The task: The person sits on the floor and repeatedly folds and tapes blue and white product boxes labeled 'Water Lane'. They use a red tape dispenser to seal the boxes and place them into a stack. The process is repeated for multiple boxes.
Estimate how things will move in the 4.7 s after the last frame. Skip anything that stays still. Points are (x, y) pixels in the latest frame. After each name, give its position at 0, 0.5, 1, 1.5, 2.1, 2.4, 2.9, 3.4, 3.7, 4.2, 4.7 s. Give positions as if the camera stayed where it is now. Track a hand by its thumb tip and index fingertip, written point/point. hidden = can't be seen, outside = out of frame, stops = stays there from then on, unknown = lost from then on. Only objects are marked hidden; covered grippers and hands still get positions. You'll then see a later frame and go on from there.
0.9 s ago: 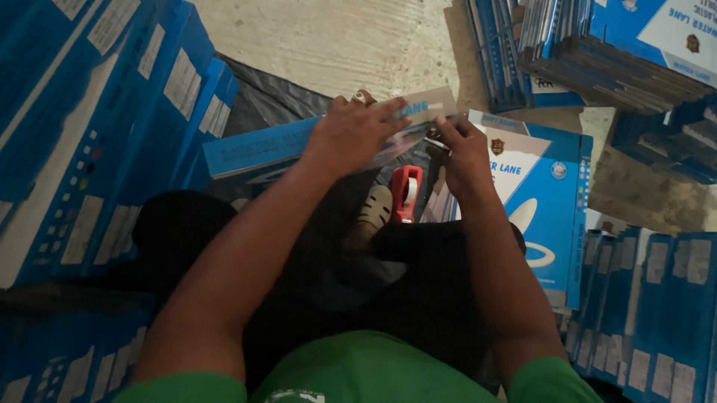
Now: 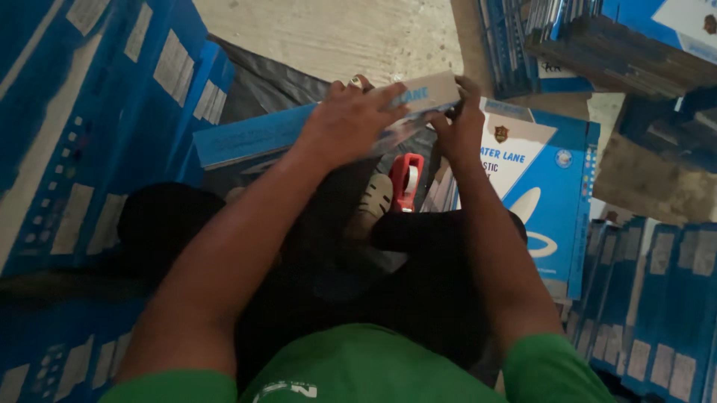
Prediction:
blue and white Water Lane box: (325, 130) (324, 129) (325, 134) (345, 126) (366, 113) (373, 115) (371, 116) (368, 118) (369, 119) (363, 120) (360, 126)
left hand: (391, 134)/(403, 107) (384, 134)/(404, 108) (377, 127)/(401, 98) (334, 135)/(346, 86) (349, 113)/(348, 76) (352, 116)/(347, 88) (358, 119)/(358, 89) (358, 118)/(358, 90) (356, 114)/(357, 91) (348, 117)/(343, 96) (341, 120)/(336, 104)
right hand: (426, 113)/(458, 80) (430, 96)/(443, 73) (418, 125)/(423, 69) (432, 93)/(427, 47) (449, 203)/(451, 201) (425, 212)/(426, 212) (417, 206)/(423, 208) (422, 200)/(425, 202) (422, 200)/(422, 204) (420, 218)/(417, 219) (418, 224)/(419, 225)

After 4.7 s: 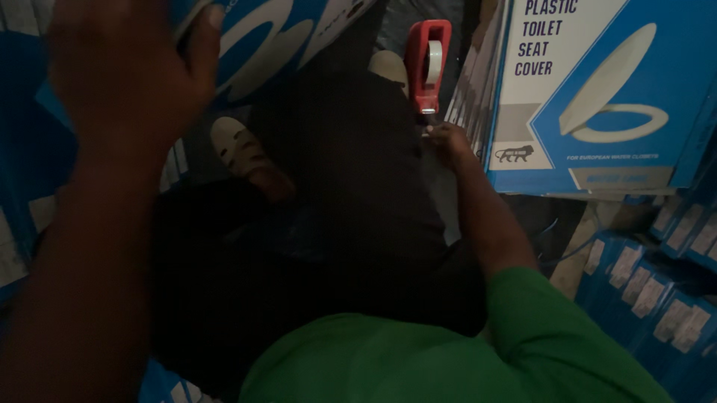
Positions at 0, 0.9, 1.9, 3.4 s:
blue and white Water Lane box: (235, 34) (217, 12) (221, 20) (227, 24)
left hand: (191, 34)/(161, 2) (192, 19)/outside (201, 51)/outside (213, 79)/(189, 27)
right hand: (430, 126)/(432, 127) (452, 117)/(449, 120) (564, 177)/(574, 170) (280, 8)/(293, 22)

